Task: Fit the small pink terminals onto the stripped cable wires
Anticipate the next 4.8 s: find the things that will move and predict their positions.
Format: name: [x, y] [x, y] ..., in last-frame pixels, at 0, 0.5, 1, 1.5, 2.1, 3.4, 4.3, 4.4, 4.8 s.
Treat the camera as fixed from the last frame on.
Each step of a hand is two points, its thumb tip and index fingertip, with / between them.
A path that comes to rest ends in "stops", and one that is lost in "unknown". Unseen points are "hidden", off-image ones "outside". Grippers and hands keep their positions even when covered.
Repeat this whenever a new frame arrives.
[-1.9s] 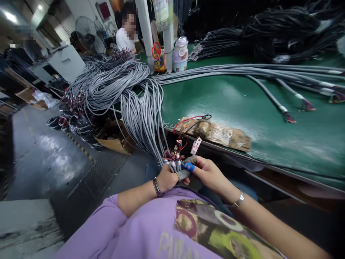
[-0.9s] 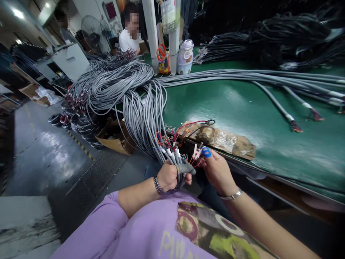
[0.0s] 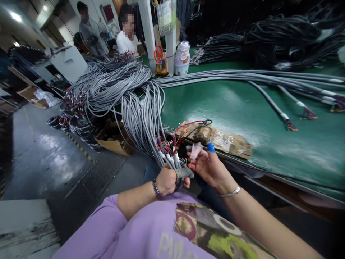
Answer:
bundle of grey cables: [147, 127] [147, 127] [148, 126] [148, 127] [145, 127] [143, 133] [146, 133] [146, 132] [146, 129]
left hand: [193, 168]/[190, 175] [192, 163]/[190, 171] [188, 166]/[188, 172] [190, 160]/[188, 168] [182, 163]/[183, 169] [178, 177]/[178, 176] [191, 177]/[182, 179] [193, 180]/[183, 180] [193, 182]/[185, 181]
right hand: [207, 142]/[192, 151] [199, 145]/[193, 150] [201, 142]/[192, 149] [199, 143]/[195, 148] [206, 154]/[201, 158] [186, 176]/[186, 178] [189, 173]/[190, 176] [183, 175]/[188, 176] [182, 174]/[187, 176]

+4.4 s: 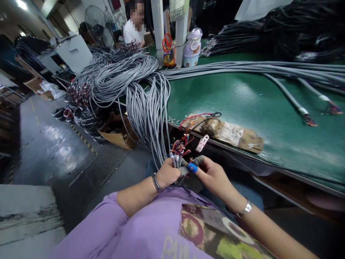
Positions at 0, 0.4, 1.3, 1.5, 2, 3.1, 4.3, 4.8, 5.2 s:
left hand: [199, 171]/[188, 172] [199, 174]/[189, 173] [196, 166]/[187, 169] [194, 166]/[186, 169] [194, 169]/[188, 171] [192, 162]/[186, 167] [190, 159]/[183, 164] [191, 160]/[185, 165] [193, 159]/[185, 163]
right hand: [188, 167]/[193, 168] [187, 166]/[192, 169] [188, 158]/[190, 163] [207, 150]/[209, 156] [189, 161]/[191, 166] [186, 159]/[190, 161] [192, 162]/[194, 164] [192, 157]/[195, 161] [207, 141]/[198, 149]

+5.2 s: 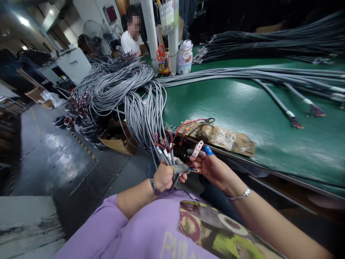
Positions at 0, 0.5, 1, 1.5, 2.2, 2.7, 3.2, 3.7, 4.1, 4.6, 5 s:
left hand: [189, 165]/[183, 168] [194, 162]/[188, 165] [198, 165]/[190, 168] [197, 161]/[190, 167] [199, 161]/[192, 167] [197, 166]/[189, 172] [196, 159]/[189, 165] [197, 162]/[190, 166] [193, 163]/[187, 168] [195, 159]/[189, 165] [194, 162]/[188, 167]
right hand: [202, 147]/[194, 155] [204, 141]/[192, 149] [209, 140]/[195, 149] [203, 142]/[195, 148] [204, 140]/[193, 148] [201, 143]/[196, 147] [207, 143]/[197, 152] [205, 140]/[195, 146] [204, 141]/[195, 146] [206, 141]/[192, 147] [209, 141]/[195, 147]

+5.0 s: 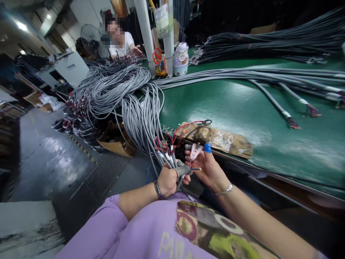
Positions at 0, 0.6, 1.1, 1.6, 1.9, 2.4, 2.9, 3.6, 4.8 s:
right hand: [206, 144]/[193, 150] [203, 144]/[191, 151] [202, 145]/[191, 147] [208, 143]/[189, 148] [202, 145]/[193, 151] [188, 170]/[191, 170] [186, 170]/[189, 173] [203, 145]/[192, 153] [198, 144]/[193, 152]

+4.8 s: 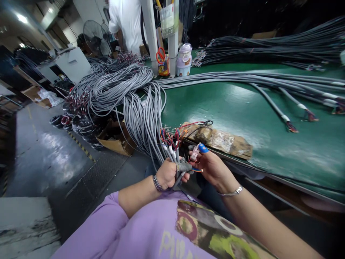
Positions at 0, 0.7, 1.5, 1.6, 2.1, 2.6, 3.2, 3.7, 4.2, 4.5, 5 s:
right hand: [199, 144]/[194, 151] [204, 144]/[194, 150] [202, 144]/[194, 150] [202, 144]/[195, 149] [202, 144]/[194, 149] [202, 145]/[194, 148] [208, 147]/[197, 150] [197, 165]/[193, 167] [192, 167]/[192, 169] [200, 159]/[196, 161] [202, 144]/[194, 148]

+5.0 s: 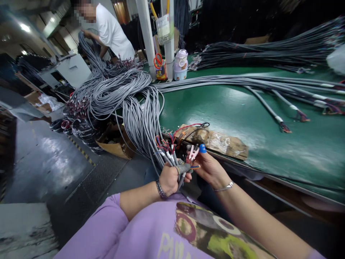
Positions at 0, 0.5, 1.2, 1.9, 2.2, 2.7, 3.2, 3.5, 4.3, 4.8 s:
bundle of grey cables: [147, 129] [146, 130] [147, 131] [146, 132] [146, 133] [146, 130] [146, 130] [146, 130] [150, 121] [148, 127]
left hand: [191, 162]/[187, 169] [190, 169]/[184, 175] [191, 170]/[187, 175] [183, 167]/[180, 171] [186, 168]/[183, 172] [184, 167]/[181, 171] [182, 165]/[179, 169] [184, 167]/[181, 171] [182, 171]/[175, 166] [185, 167]/[178, 168]
right hand: [199, 145]/[191, 150] [196, 161]/[193, 169] [200, 169]/[198, 174] [185, 167]/[191, 172] [182, 167]/[184, 168] [197, 162]/[195, 167] [186, 175]/[192, 179] [187, 169]/[186, 168] [183, 173]/[190, 175] [202, 170]/[207, 177]

